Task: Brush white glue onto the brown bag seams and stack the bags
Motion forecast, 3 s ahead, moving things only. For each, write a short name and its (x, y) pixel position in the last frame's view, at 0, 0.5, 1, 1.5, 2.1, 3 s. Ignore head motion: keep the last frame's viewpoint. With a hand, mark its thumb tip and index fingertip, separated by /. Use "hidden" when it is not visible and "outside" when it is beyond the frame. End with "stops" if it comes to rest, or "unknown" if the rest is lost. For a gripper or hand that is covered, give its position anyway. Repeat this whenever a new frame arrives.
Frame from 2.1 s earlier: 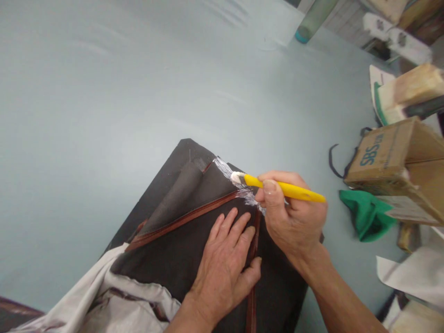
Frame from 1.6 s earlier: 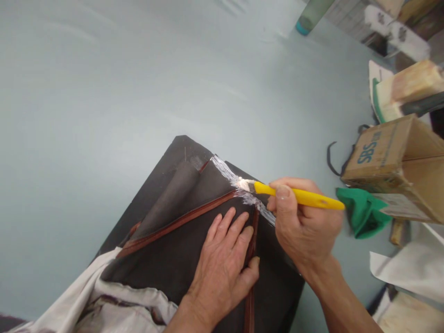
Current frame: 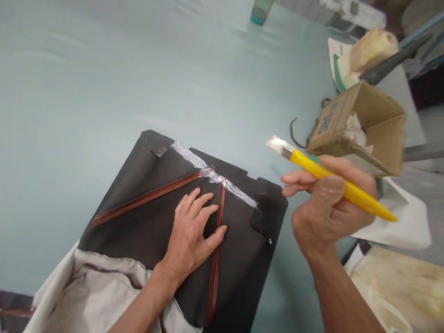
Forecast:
yellow-handled glue brush: (330, 179) (343, 269) (287, 249) (265, 249) hidden hidden
brown bag with red trim and pale lining: (156, 242) (179, 229) (157, 238) outside hidden outside
left hand: (219, 224)/(218, 209) (254, 241)/(247, 206) (221, 244)/(212, 238) unknown
right hand: (329, 175)/(318, 163) (315, 273)/(314, 265) (269, 262)/(268, 257) (250, 269)/(243, 264) unknown

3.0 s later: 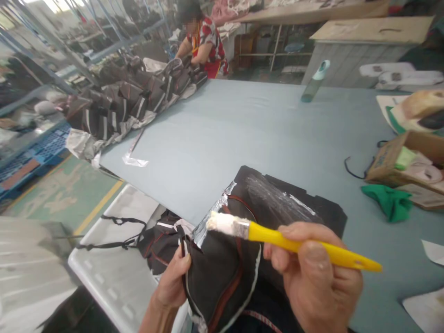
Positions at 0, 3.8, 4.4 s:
yellow-handled glue brush: (291, 243) (231, 189) (218, 164)
brown bag with red trim and pale lining: (221, 268) (127, 197) (173, 170)
left hand: (187, 260)/(200, 243) (78, 141)/(87, 151) (189, 153)/(189, 161)
right hand: (298, 241)/(275, 238) (221, 198)/(218, 195) (199, 178)/(209, 173)

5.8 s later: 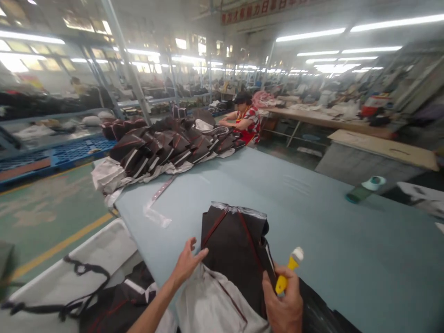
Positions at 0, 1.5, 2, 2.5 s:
yellow-handled glue brush: (289, 271) (281, 220) (289, 149) hidden
brown bag with red trim and pale lining: (230, 273) (233, 212) (252, 143) (254, 154)
left hand: (205, 248)/(197, 238) (209, 205)/(211, 208) (234, 141)/(232, 146) (242, 146)/(240, 148)
right hand: (266, 270)/(273, 270) (267, 221)/(268, 223) (277, 147)/(283, 148) unknown

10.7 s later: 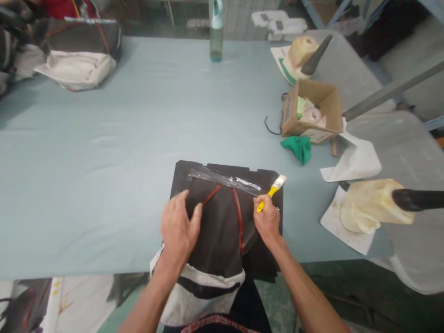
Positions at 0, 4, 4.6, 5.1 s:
yellow-handled glue brush: (271, 192) (361, 198) (234, 178) (224, 171)
left hand: (201, 204)/(190, 191) (223, 214)/(210, 198) (220, 219)/(209, 205) (218, 219)/(209, 205)
right hand: (258, 201)/(256, 202) (364, 190)/(359, 197) (237, 168)/(239, 174) (221, 163)/(226, 169)

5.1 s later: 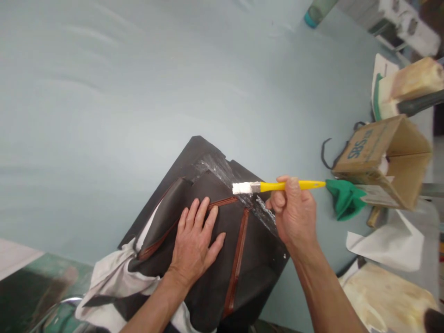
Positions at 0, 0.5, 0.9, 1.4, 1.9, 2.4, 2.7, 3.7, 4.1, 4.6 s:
yellow-handled glue brush: (279, 186) (271, 179) (256, 168) (267, 178) (254, 175) (239, 163) (250, 166) (281, 197) (274, 190) (284, 202)
right hand: (294, 175)/(277, 181) (272, 167)/(264, 175) (259, 160)/(248, 163) (266, 172)/(260, 176) (251, 170)/(245, 174) (237, 159)/(233, 162) (241, 157)/(240, 167) (275, 188)/(270, 197) (261, 184)/(260, 197) (275, 196)/(272, 204)

